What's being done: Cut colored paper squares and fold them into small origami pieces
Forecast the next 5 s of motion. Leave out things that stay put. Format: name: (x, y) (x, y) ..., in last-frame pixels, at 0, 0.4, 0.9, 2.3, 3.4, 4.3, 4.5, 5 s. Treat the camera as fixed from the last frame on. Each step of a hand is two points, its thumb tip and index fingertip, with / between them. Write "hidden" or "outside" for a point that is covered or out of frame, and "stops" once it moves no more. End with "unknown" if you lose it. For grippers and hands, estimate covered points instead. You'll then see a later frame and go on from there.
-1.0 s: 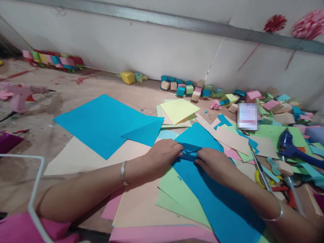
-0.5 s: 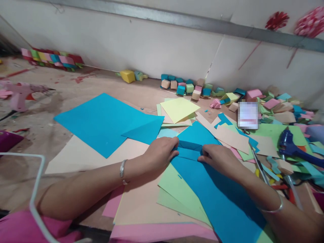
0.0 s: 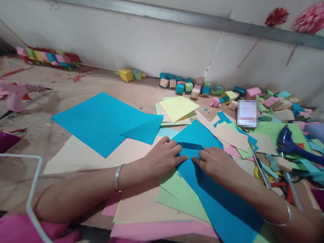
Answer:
small folded blue origami paper: (190, 151) (188, 153) (186, 153) (187, 150) (187, 154) (187, 143) (186, 133) (180, 148)
left hand: (180, 160)/(185, 158) (170, 163)/(165, 170) (163, 166)/(161, 175) (175, 155)/(180, 147) (177, 162)/(179, 160) (181, 150)/(178, 145) (188, 152)/(182, 148) (184, 150)/(185, 151)
right hand: (199, 161)/(199, 163) (212, 168)/(211, 172) (206, 164)/(199, 165) (205, 159)/(201, 159) (193, 170)/(187, 153) (195, 152)/(195, 150) (196, 151)/(194, 143) (192, 164)/(192, 168)

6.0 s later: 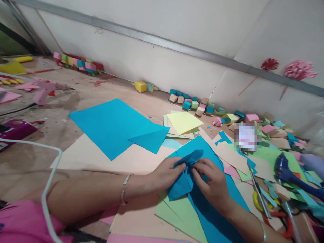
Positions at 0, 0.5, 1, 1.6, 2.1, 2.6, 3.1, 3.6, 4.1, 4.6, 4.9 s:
small folded blue origami paper: (184, 175) (180, 177) (184, 180) (185, 185) (193, 177) (194, 182) (194, 187) (194, 191) (194, 198) (192, 199) (196, 203)
left hand: (189, 165)/(193, 166) (186, 162)/(183, 162) (180, 170)/(188, 163) (187, 170)/(187, 168) (189, 167)/(186, 161) (184, 175)/(193, 172) (190, 175)/(190, 168) (197, 182)/(193, 175) (197, 181)/(194, 177) (196, 179)/(193, 173) (197, 181)/(192, 174)
right hand: (196, 169)/(192, 171) (193, 173)/(188, 172) (192, 172)/(188, 170) (193, 173)/(194, 168) (199, 163)/(199, 166) (198, 167)/(198, 167) (197, 172)/(195, 171) (196, 179)/(195, 177) (197, 181)/(197, 180) (197, 178)/(201, 176) (200, 177)/(205, 182)

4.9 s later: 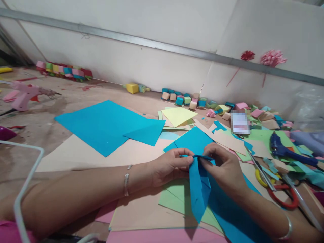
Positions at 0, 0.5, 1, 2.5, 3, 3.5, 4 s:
small folded blue origami paper: (199, 184) (202, 186) (201, 185) (193, 186) (190, 187) (186, 192) (193, 190)
left hand: (197, 160)/(192, 158) (197, 160)/(191, 161) (196, 154)/(190, 159) (198, 156)/(191, 166) (201, 175)/(205, 165) (193, 169)/(201, 175) (198, 178)/(202, 155)
right hand: (201, 159)/(206, 162) (203, 163)/(207, 165) (209, 163)/(200, 165) (202, 164)/(200, 167) (203, 164)/(200, 169) (199, 170)/(199, 178) (202, 168)/(204, 175)

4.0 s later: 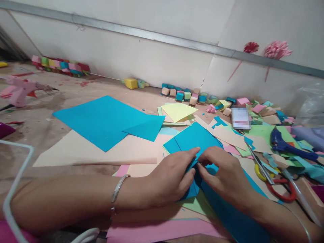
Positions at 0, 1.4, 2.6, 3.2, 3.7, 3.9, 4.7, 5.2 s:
small folded blue origami paper: (192, 184) (194, 192) (201, 144) (193, 149) (192, 150) (193, 150) (193, 146) (196, 152)
left hand: (197, 172)/(202, 150) (198, 171)/(191, 175) (200, 166)/(197, 154) (199, 161)/(200, 148) (194, 162)/(195, 149) (195, 165)/(197, 150) (192, 153)/(195, 147) (194, 159)/(198, 148)
right hand: (201, 163)/(203, 169) (208, 167)/(206, 176) (197, 155)/(198, 154) (201, 150)/(201, 149) (200, 155)/(194, 155) (197, 154)/(191, 152) (198, 154)/(192, 150) (199, 151)/(198, 148)

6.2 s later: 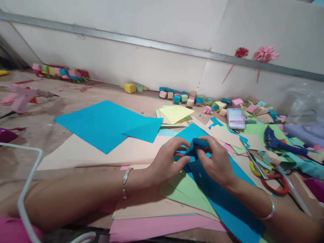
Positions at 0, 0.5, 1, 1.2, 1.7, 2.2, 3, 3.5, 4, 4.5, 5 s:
small folded blue origami paper: (195, 148) (193, 150) (194, 154) (195, 158) (194, 159) (194, 158) (196, 162) (196, 163) (196, 161) (194, 159) (192, 155)
left hand: (190, 158)/(190, 149) (187, 154)/(189, 151) (190, 149)/(194, 145) (196, 154)/(201, 153) (193, 154)/(195, 150) (191, 151)/(188, 150) (193, 161)/(188, 156) (195, 160)/(199, 155) (192, 157)/(195, 153) (191, 150)/(194, 152) (189, 147)/(192, 150)
right hand: (200, 148)/(196, 143) (196, 152)/(192, 147) (199, 150)/(194, 148) (201, 155)/(194, 151) (198, 155)/(190, 151) (198, 153)/(193, 152) (200, 159)/(189, 153) (199, 157)/(190, 155) (200, 156)/(194, 155) (202, 154)/(198, 155) (207, 153)/(192, 154)

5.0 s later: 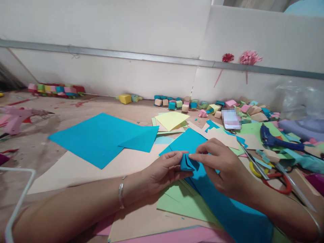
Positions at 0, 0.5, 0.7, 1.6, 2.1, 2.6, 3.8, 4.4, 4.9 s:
small folded blue origami paper: (188, 163) (190, 170) (190, 171) (187, 173) (189, 180) (193, 179) (191, 172) (184, 153) (190, 123)
left hand: (185, 154)/(189, 157) (188, 160)/(193, 161) (190, 161)/(191, 167) (201, 182)/(192, 189) (195, 171)/(195, 181) (195, 173)/(198, 186) (193, 172)/(195, 179) (179, 148)/(189, 159) (185, 157)/(191, 160)
right hand: (203, 159)/(188, 161) (198, 162)/(195, 168) (199, 163)/(202, 173) (197, 170)/(197, 177) (195, 168)/(196, 177) (198, 173)/(198, 181) (197, 170)/(188, 168) (193, 152)/(190, 156) (192, 125)/(193, 121)

